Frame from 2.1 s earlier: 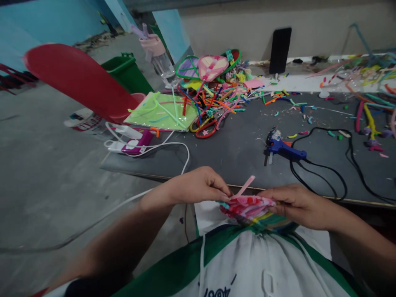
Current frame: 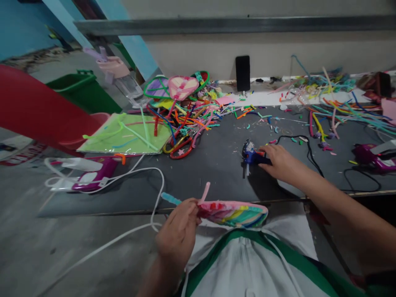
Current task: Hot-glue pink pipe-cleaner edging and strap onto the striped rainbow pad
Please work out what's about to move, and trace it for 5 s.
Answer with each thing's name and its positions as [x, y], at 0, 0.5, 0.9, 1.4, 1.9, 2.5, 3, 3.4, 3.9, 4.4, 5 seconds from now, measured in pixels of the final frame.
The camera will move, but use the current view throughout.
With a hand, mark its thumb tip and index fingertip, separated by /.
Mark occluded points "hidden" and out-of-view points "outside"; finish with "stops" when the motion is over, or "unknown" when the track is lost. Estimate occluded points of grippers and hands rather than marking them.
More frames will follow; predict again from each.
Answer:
rainbow striped pipe-cleaner pad with pink edging: [234, 214] [223, 206] [221, 207] [225, 213] [227, 212] [227, 211] [227, 209] stops
blue hot glue gun: [256, 158] [260, 148] [279, 201] [272, 204] [269, 197] [270, 196] [275, 198] [275, 201] stops
left hand: [192, 210]/[199, 207] [183, 205]/[191, 199] [192, 202]/[201, 192] [197, 205]/[206, 194] [200, 204]/[209, 195] [198, 204]/[205, 195] stops
right hand: [261, 164]/[257, 154] [264, 155]/[260, 146] [269, 215]/[271, 210] [257, 218]/[269, 212] [254, 211]/[269, 206] [256, 210]/[271, 207] [259, 209]/[276, 209] [259, 214]/[275, 211] [263, 213]/[280, 212] stops

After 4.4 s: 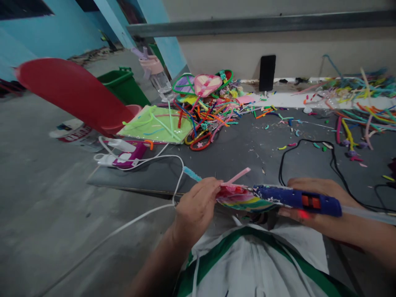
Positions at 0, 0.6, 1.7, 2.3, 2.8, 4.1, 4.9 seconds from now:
rainbow striped pipe-cleaner pad with pink edging: [245, 199] [243, 199] [251, 201] [248, 201] [248, 202] [250, 207] [255, 217]
blue hot glue gun: [296, 199] [296, 199] [313, 197] [307, 193] [311, 194] hidden [309, 205]
left hand: [214, 190]/[223, 183] [214, 192]/[223, 184] [215, 186]/[222, 182] [213, 188]/[218, 184] [212, 189]/[218, 186] [209, 194]/[218, 190] [217, 199]/[225, 196]
right hand: [280, 213]/[293, 210] [278, 211]/[295, 212] [294, 208]/[309, 210] [287, 205]/[303, 207] [292, 207]/[311, 210] unknown

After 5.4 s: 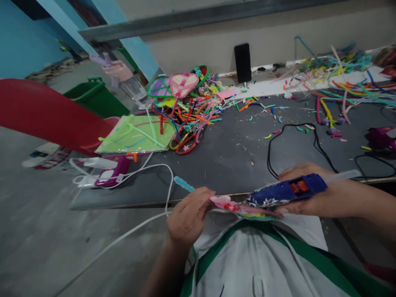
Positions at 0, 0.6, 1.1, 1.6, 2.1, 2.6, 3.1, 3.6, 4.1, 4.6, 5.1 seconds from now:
rainbow striped pipe-cleaner pad with pink edging: [244, 211] [246, 211] [245, 206] [246, 203] [242, 201] [241, 201] [239, 202] [237, 202] [236, 204] [233, 207] [235, 207]
blue hot glue gun: [287, 191] [285, 191] [282, 146] [267, 146] [262, 152] stops
left hand: [208, 200]/[215, 196] [209, 199]/[217, 195] [207, 197]/[215, 191] [209, 196]/[218, 190] [211, 196]/[220, 190] [210, 197]/[220, 189] [210, 199]/[220, 189] [210, 200]/[220, 192] [205, 206]/[220, 201] [204, 207]/[210, 201] [203, 207]/[204, 206]
right hand: [277, 213]/[286, 209] [275, 211]/[285, 211] [279, 161]/[281, 154] [272, 153]/[270, 143] [251, 192]/[235, 183] [251, 189]/[245, 193] [251, 197]/[248, 204] [253, 197]/[250, 205] [248, 200]/[248, 201] [244, 208]/[245, 206] [238, 200]/[233, 207]

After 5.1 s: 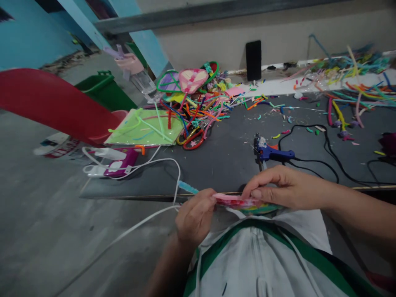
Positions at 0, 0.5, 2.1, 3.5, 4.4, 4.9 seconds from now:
rainbow striped pipe-cleaner pad with pink edging: [246, 205] [235, 210] [241, 206] stops
left hand: [211, 203]/[213, 201] [191, 181]/[180, 168] [223, 204]/[223, 169] [216, 177]/[227, 178] [217, 183]/[226, 184] [218, 185]/[225, 186]
right hand: [252, 197]/[244, 204] [246, 163]/[242, 165] [338, 149]/[324, 156] [253, 175]/[253, 165] stops

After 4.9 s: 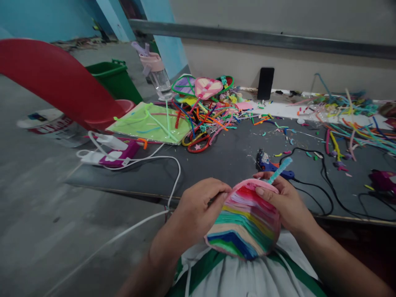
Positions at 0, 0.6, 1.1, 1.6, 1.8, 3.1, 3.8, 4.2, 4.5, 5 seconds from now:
rainbow striped pipe-cleaner pad with pink edging: [244, 220] [244, 219] [246, 218] [247, 213] [239, 201] [244, 223] stops
left hand: [225, 194]/[232, 196] [226, 194]/[229, 193] [227, 195]/[230, 193] [226, 193]/[231, 187] [214, 197]/[225, 188] [221, 234]/[232, 226] stops
right hand: [257, 189]/[257, 178] [258, 187]/[259, 176] [259, 187]/[259, 176] [261, 183]/[261, 171] [270, 182]/[264, 164] [260, 219]/[257, 215] [258, 220]/[256, 215] [258, 221]/[256, 218] [258, 222]/[255, 218] [255, 212]/[254, 213]

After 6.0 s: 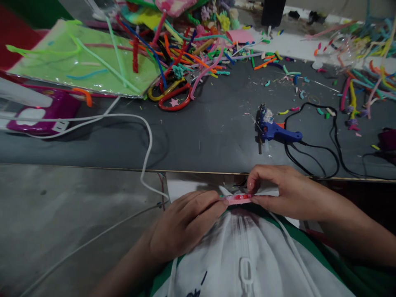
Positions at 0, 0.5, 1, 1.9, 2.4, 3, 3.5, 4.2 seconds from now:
rainbow striped pipe-cleaner pad with pink edging: [238, 200] [237, 199] [236, 199] [222, 182] [200, 116] outside [294, 25] [271, 44]
left hand: [211, 214]/[226, 205] [211, 213]/[226, 206] [214, 211]/[223, 207] [208, 157]/[218, 152] [177, 52]/[186, 55] unknown
right hand: [256, 197]/[251, 192] [254, 194]/[254, 193] [253, 192]/[254, 190] [303, 100]/[299, 105] unknown

